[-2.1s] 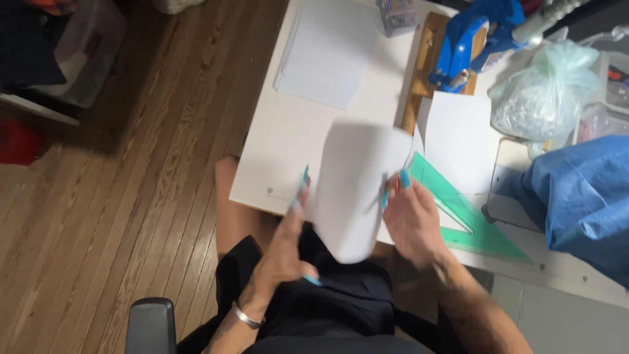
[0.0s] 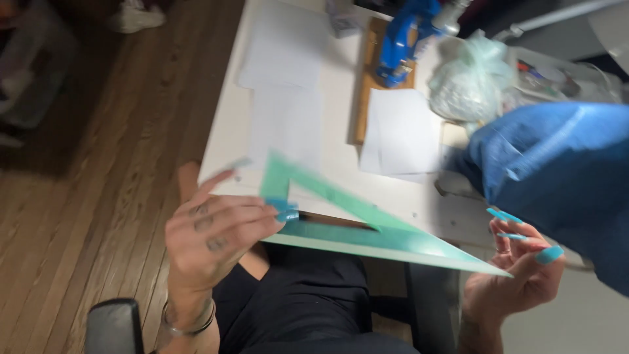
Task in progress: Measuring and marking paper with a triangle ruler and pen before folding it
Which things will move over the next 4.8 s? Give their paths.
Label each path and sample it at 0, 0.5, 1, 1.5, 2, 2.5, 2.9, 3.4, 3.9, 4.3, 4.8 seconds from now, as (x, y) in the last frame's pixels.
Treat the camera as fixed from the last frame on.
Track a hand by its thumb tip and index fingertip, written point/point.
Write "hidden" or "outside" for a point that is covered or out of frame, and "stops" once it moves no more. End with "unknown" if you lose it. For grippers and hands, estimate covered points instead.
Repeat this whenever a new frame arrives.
green triangle ruler: (339, 218) (344, 247) (331, 196) (320, 192) (318, 189) (314, 186) (312, 185) (309, 189) (314, 193) stops
small dark pen: hidden hidden hidden hidden (372, 164) hidden hidden hidden hidden hidden (303, 167)
left hand: (283, 219)/(280, 218) (313, 231)/(316, 216) (322, 269)/(319, 213) (297, 226)/(308, 201) (298, 222)/(308, 196) (294, 217)/(305, 191) (298, 216)/(304, 190) (294, 221)/(301, 192) (307, 239)/(302, 194) stops
right hand: (549, 250)/(522, 247) (475, 192)/(460, 195) (436, 164)/(424, 179) (442, 161)/(437, 173) (387, 161)/(382, 173) (368, 165)/(366, 178) (317, 158)/(325, 173) (295, 162)/(312, 170) (295, 160)/(312, 170) (294, 161)/(313, 171) (290, 163)/(310, 173)

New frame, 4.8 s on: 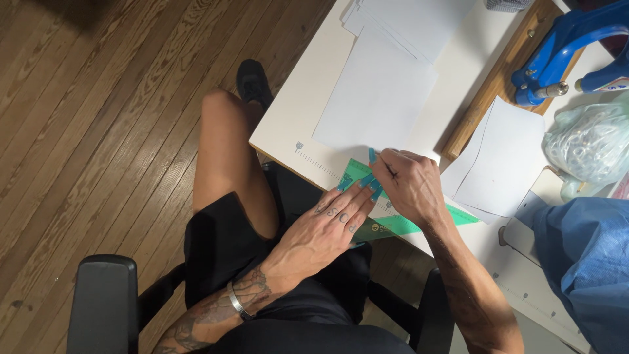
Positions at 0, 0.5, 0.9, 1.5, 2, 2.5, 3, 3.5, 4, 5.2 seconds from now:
green triangle ruler: (387, 206) (387, 206) (388, 207) (387, 208) (386, 208) (373, 209) (370, 202) stops
small dark pen: (390, 171) (389, 171) (397, 167) (389, 171) (388, 171) (417, 174) (419, 178) (422, 174) (420, 173) hidden
left hand: (353, 243)/(372, 200) (351, 241)/(372, 200) (353, 241)/(374, 199) (352, 243)/(372, 202) (353, 243)/(372, 202) (343, 241)/(359, 202) (342, 233)/(362, 194) (342, 234)/(363, 194) (341, 235)/(363, 194) (339, 242)/(357, 196)
right hand: (377, 158)/(396, 182) (377, 157)/(396, 181) (384, 155)/(402, 180) (378, 160)/(399, 181) (378, 160)/(395, 183) (400, 153)/(408, 182) (403, 157)/(405, 186) (407, 155)/(409, 184) (405, 153)/(407, 182) (348, 144)/(368, 169)

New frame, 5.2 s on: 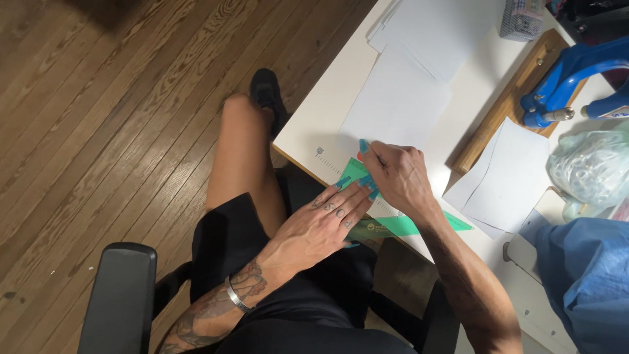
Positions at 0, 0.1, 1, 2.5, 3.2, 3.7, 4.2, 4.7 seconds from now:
green triangle ruler: (383, 207) (383, 207) (384, 208) (414, 264) (399, 217) (406, 227) (404, 213) (404, 212)
left hand: (351, 245)/(373, 199) (349, 244)/(372, 200) (348, 243)/(369, 200) (381, 281)/(407, 264) (364, 244)/(386, 230) (371, 239)/(390, 212) (374, 238)/(385, 203) (381, 240)/(387, 201)
right hand: (367, 150)/(386, 174) (367, 150)/(385, 174) (366, 151)/(385, 174) (487, 249)/(480, 260) (466, 189)/(468, 207) (486, 217)/(468, 219) (479, 205)/(459, 221) (478, 196)/(463, 214)

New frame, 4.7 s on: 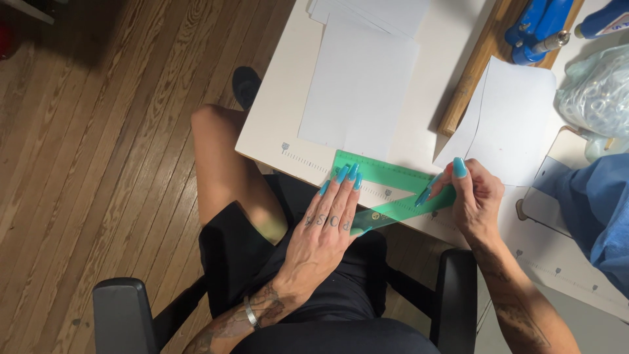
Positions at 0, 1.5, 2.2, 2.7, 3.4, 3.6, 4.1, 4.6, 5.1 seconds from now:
green triangle ruler: (380, 195) (379, 194) (380, 193) (380, 193) (380, 193) (380, 193) (378, 194) (376, 196) (367, 198)
left hand: (364, 228)/(356, 188) (355, 221)/(358, 189) (365, 230)/(357, 187) (366, 231)/(357, 187) (363, 233)/(357, 188) (363, 231)/(357, 189) (350, 218)/(355, 188) (348, 223)/(351, 190) (340, 219)/(344, 192)
right hand: (458, 162)/(446, 184) (461, 163)/(447, 186) (459, 162)/(446, 182) (459, 162)/(447, 185) (461, 162)/(448, 184) (460, 162)/(447, 185) (458, 158)/(446, 182) (372, 147)/(388, 174) (363, 150)/(380, 174)

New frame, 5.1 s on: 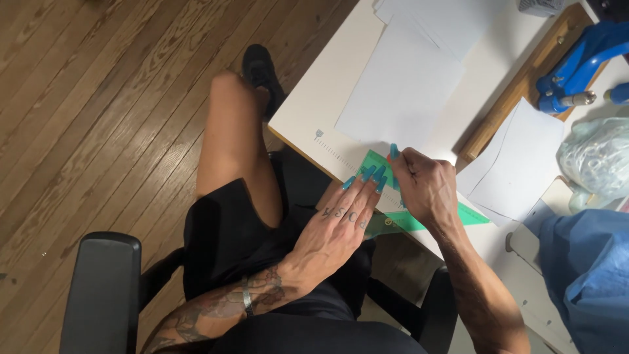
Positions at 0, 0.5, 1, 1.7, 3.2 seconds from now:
green triangle ruler: (401, 203) (398, 204) (398, 205) (396, 206) (408, 224)
small dark pen: (408, 168) (410, 167) (410, 167) (410, 168) (535, 259)
left hand: (368, 218)/(379, 192) (365, 215)/(377, 192) (366, 215)/(376, 191) (365, 215)/(377, 192) (368, 237)/(393, 216)
right hand: (399, 157)/(410, 183) (401, 158)/(409, 181) (402, 157)/(408, 184) (400, 156)/(409, 183) (582, 268)/(539, 261)

